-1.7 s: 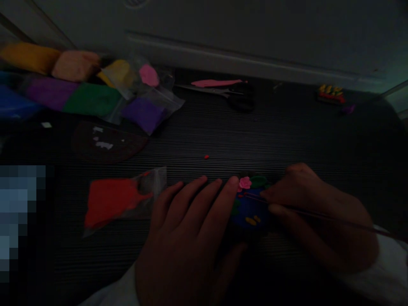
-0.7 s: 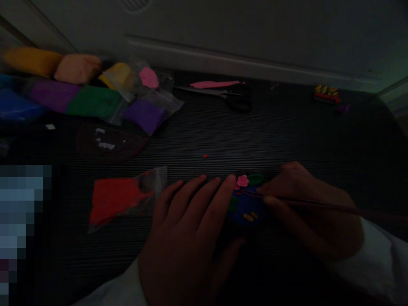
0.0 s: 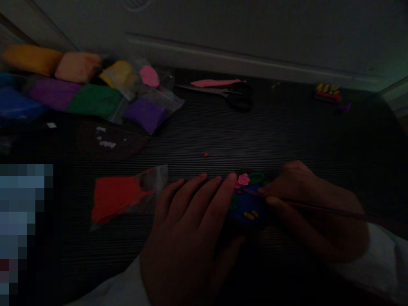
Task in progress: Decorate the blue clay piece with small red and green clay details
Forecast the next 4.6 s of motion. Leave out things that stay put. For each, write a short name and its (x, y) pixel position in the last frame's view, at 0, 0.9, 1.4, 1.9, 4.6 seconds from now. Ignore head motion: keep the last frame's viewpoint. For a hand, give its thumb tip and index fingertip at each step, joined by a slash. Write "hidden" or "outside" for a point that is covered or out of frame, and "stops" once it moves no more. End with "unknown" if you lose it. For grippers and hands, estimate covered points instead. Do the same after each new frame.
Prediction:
bag of red clay: (125, 196) (125, 196) (125, 196) (137, 187) hidden
thin pink sculpting tool: (316, 207) (314, 207) (373, 143) (292, 138) (302, 151)
left hand: (236, 228)/(234, 179) (236, 228)/(235, 179) (214, 221)/(225, 187) (149, 204)/(141, 175) unknown
right hand: (272, 203)/(265, 202) (270, 203)/(260, 201) (327, 152)/(306, 154) (294, 147)/(284, 137) unknown

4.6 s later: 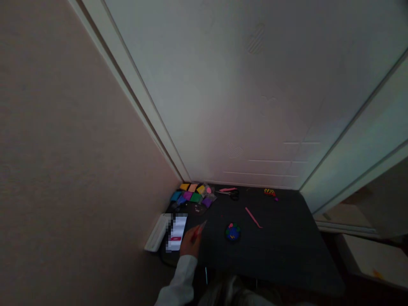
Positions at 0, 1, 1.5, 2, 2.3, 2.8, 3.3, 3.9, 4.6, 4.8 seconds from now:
bag of red clay: (198, 230) (206, 191) (214, 200) (224, 212) (214, 281) (225, 290) outside (235, 247) (263, 219) (269, 221)
left hand: (201, 230)/(199, 224) (206, 190)/(207, 185) unknown

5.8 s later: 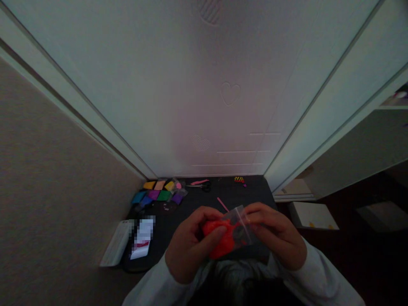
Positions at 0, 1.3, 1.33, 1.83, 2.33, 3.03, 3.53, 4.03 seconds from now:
bag of red clay: (226, 235) (214, 237) (213, 236) (213, 236) (213, 238) (189, 222) (180, 226) (174, 230)
left hand: (223, 228)/(222, 222) (214, 227)/(213, 220) (214, 227)/(213, 220) (213, 227)/(210, 220) (213, 228)/(210, 221) (188, 219)/(185, 207) (184, 239)/(178, 219) (170, 229)/(183, 226)
right hand: (254, 226)/(241, 227) (261, 225)/(260, 225) (262, 223)/(260, 223) (262, 222)/(266, 224) (261, 222)/(256, 211) (246, 215)/(243, 214) (229, 221)/(228, 219) unknown

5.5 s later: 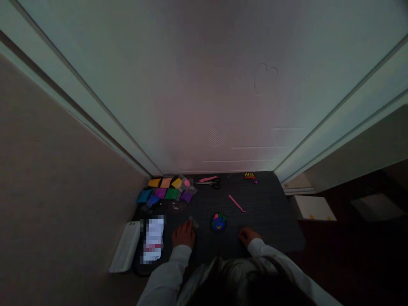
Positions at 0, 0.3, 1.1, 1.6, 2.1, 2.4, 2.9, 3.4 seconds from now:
bag of red clay: (191, 225) (191, 223) (209, 227) (256, 253) (260, 262) (258, 261) (252, 269) (253, 272)
left hand: (194, 229)/(192, 222) (194, 229)/(192, 222) (209, 221)/(206, 217) (247, 239)/(247, 236) (249, 252)/(251, 251) (249, 257)/(253, 256) (238, 256)/(240, 258) (241, 262)/(242, 262)

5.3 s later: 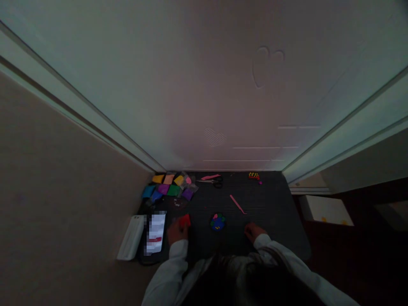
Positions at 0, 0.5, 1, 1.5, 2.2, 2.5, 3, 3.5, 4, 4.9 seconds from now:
tiny red clay ball: hidden hidden (207, 196) (259, 251) outside outside outside outside (256, 304) (170, 270)
right hand: (245, 233)/(245, 229) (245, 230)/(244, 228) (241, 212)/(240, 209) (269, 270)/(276, 273) outside outside outside outside/(310, 292) outside/(269, 284) (166, 293)/(157, 281)

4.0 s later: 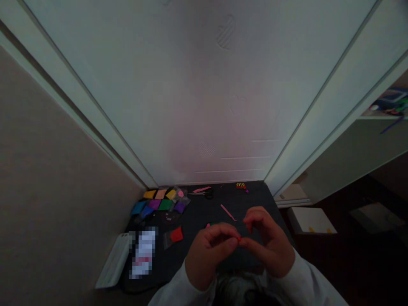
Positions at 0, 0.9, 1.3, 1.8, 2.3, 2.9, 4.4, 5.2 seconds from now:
tiny red clay ball: (239, 240) (177, 233) (212, 225) (252, 217) (301, 221) (310, 220) hidden hidden
left hand: (237, 240)/(237, 240) (177, 237)/(177, 231) (191, 225)/(192, 226) (247, 227)/(249, 218) (300, 227)/(300, 215) (308, 227)/(309, 217) (292, 238)/(281, 242) (221, 212)/(220, 206)
right hand: (241, 242)/(246, 225) (176, 245)/(170, 235) (196, 232)/(197, 233) (255, 219)/(254, 214) (305, 222)/(303, 218) (324, 229)/(317, 220) (299, 225)/(291, 223) (237, 212)/(231, 211)

